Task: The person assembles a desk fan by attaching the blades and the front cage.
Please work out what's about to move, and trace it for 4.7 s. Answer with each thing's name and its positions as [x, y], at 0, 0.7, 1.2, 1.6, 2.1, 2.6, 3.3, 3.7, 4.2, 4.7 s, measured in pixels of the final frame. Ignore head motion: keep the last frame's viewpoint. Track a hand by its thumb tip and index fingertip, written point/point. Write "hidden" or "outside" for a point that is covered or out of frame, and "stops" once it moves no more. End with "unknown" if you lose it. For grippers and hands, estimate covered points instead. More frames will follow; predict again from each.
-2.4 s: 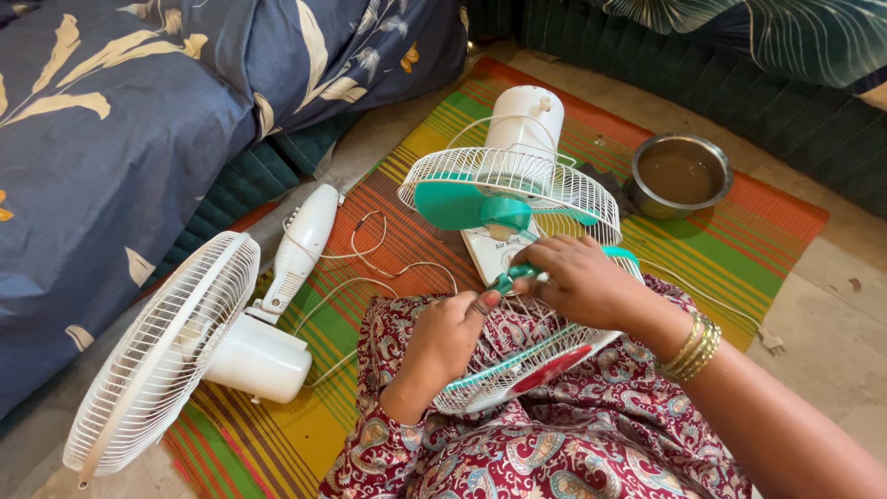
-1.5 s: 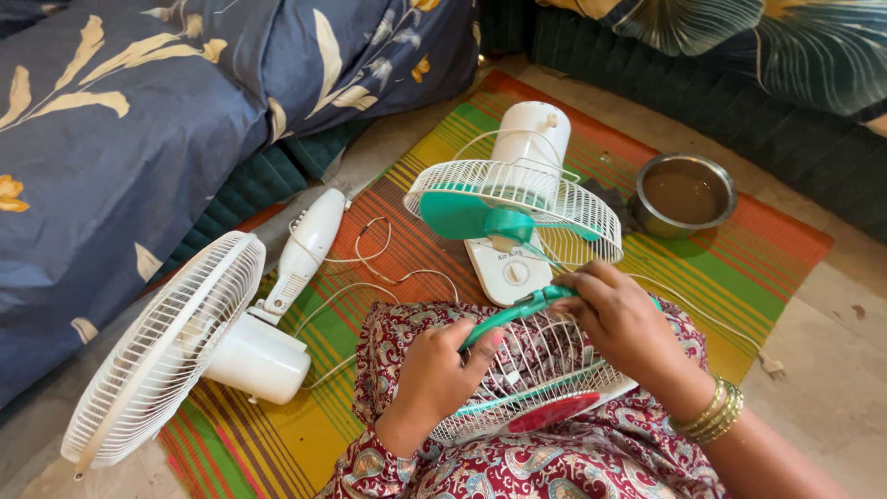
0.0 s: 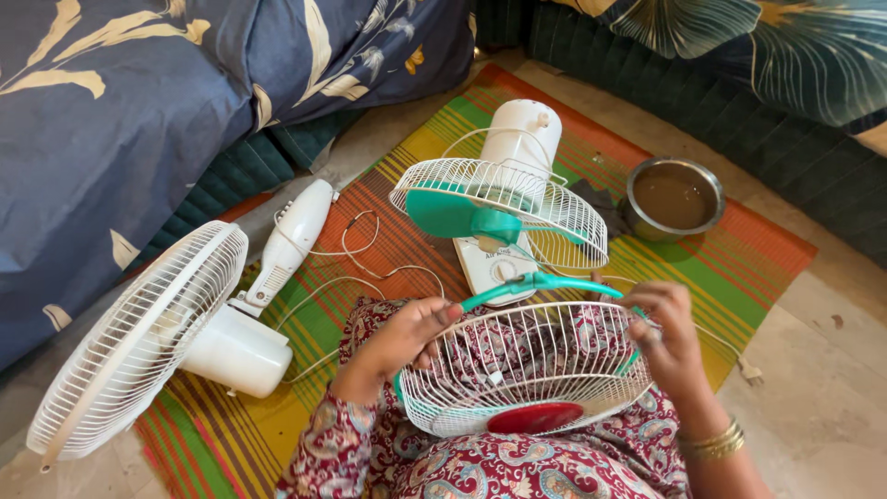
teal plastic fan rim ring: [520, 326] [352, 262] [245, 238] [111, 209] [338, 208] [336, 237] [339, 226] [362, 217] [352, 189] [419, 146]
white front fan cage with red hub: [527, 374] [811, 247] [819, 320] [760, 323] stops
white desk fan with teal blades: [504, 198] [504, 198] [504, 198] [504, 198] [504, 198] [531, 187] [508, 148] [482, 161] [454, 151] [454, 151]
left hand: [456, 310]/[450, 331] [199, 359]/[216, 377] unknown
right hand: [627, 321]/[626, 302] [750, 272]/[757, 281] [728, 339]/[735, 356] [698, 297]/[717, 293] [468, 182]/[473, 121] [537, 111]/[519, 74] [492, 33]/[486, 17] [400, 80]/[405, 76] [416, 130]/[420, 127] [519, 250]/[534, 238]

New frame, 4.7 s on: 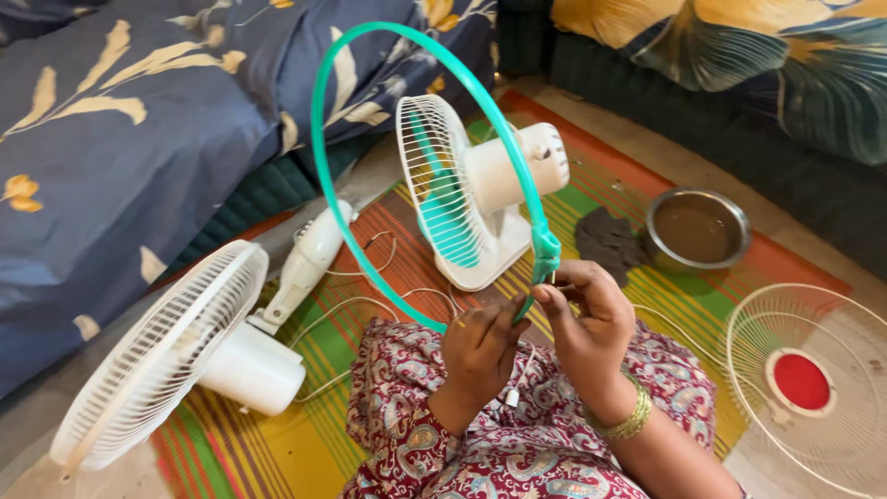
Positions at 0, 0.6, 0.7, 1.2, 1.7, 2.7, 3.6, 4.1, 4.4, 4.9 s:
teal plastic fan rim ring: [432, 180] [458, 222] [487, 282] [491, 367] [504, 380] [505, 372] [506, 371] [506, 371] [506, 370] [519, 375]
left hand: [524, 323]/[519, 294] [538, 348]/[544, 321] [528, 359]/[531, 337] [512, 361]/[539, 327] [533, 384]/[544, 351] [558, 375]/[521, 363] [565, 369]/[524, 362] [569, 372]/[529, 363] [566, 361]/[527, 354] [574, 376]/[532, 366]
right hand: [532, 288]/[548, 276] [559, 307]/[562, 288] [578, 305]/[572, 295] [579, 326]/[568, 323] [581, 349]/[571, 337] [589, 369]/[580, 353] [595, 364]/[588, 355] [587, 376]/[585, 361] [599, 364]/[586, 346] [595, 369]/[595, 359]

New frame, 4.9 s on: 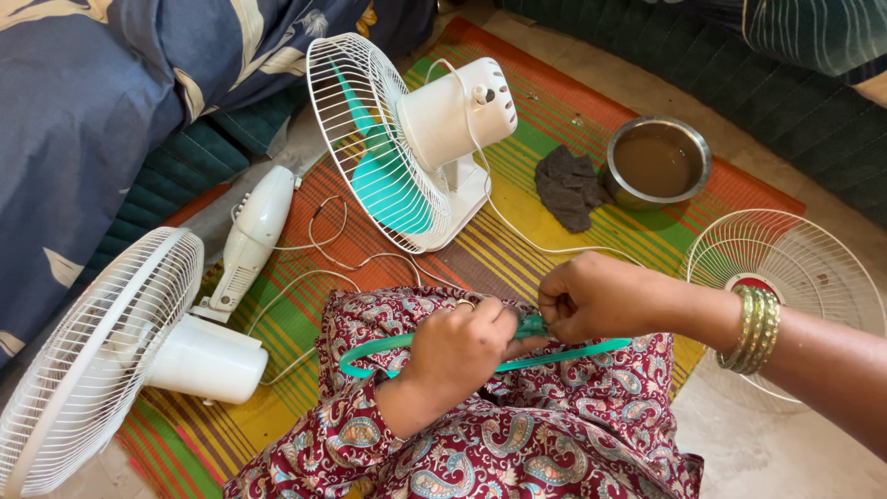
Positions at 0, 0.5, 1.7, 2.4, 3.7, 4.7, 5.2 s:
left hand: [539, 342]/[495, 336] [541, 335]/[495, 330] [533, 337]/[488, 327] [522, 356]/[506, 321] [527, 345]/[516, 316] [524, 350]/[509, 325] [513, 340]/[506, 313]

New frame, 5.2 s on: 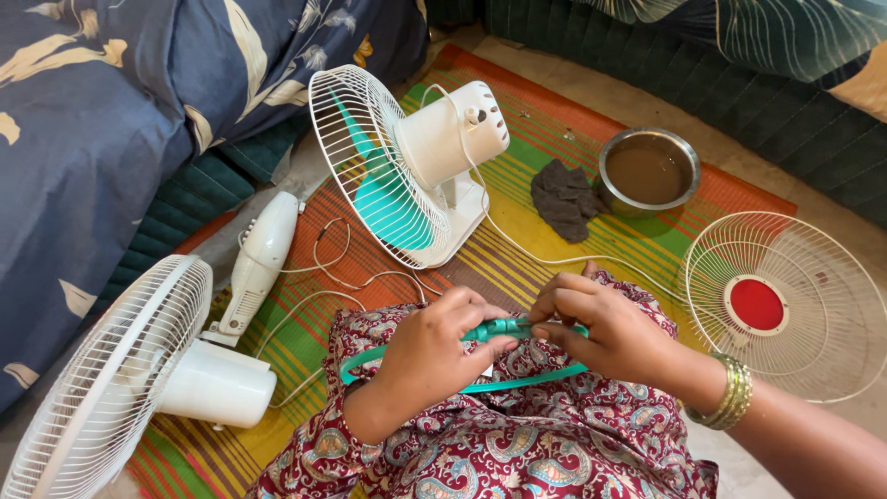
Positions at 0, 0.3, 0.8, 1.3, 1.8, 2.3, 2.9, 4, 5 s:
left hand: [512, 347]/[503, 322] [509, 352]/[500, 323] [506, 359]/[499, 320] [506, 356]/[497, 323] [508, 354]/[500, 320] [510, 355]/[500, 315] [509, 350]/[498, 311] [495, 361]/[488, 337] [499, 353]/[491, 325]
right hand: [543, 342]/[542, 325] [535, 339]/[535, 325] [529, 337]/[524, 320] [527, 338]/[526, 327] [529, 339]/[530, 327] [529, 341]/[528, 329] [532, 334]/[528, 324] [524, 348]/[525, 331] [524, 332]/[526, 317]

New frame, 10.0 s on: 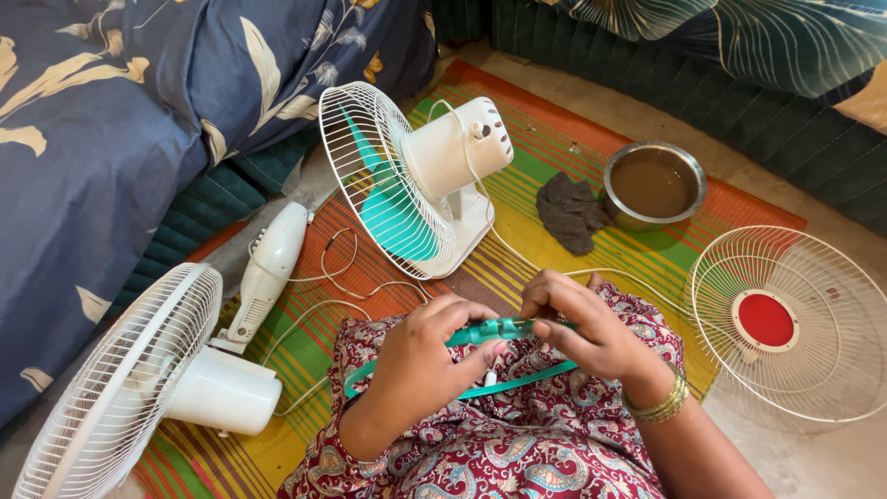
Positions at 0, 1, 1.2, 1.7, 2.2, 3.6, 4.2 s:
teal plastic fan rim ring: [467, 360] [465, 361] [465, 362] [463, 361] [456, 371] [591, 285] [559, 242]
left hand: [504, 350]/[485, 322] [502, 350]/[487, 323] [503, 350]/[486, 322] [504, 351]/[489, 315] [497, 355]/[484, 325] [471, 324]/[463, 291] [511, 305]/[510, 289]
right hand: [534, 326]/[531, 320] [524, 335]/[525, 319] [521, 330]/[523, 319] [521, 331]/[523, 316] [512, 337]/[514, 324] [533, 309]/[492, 270] [561, 252]/[549, 245]

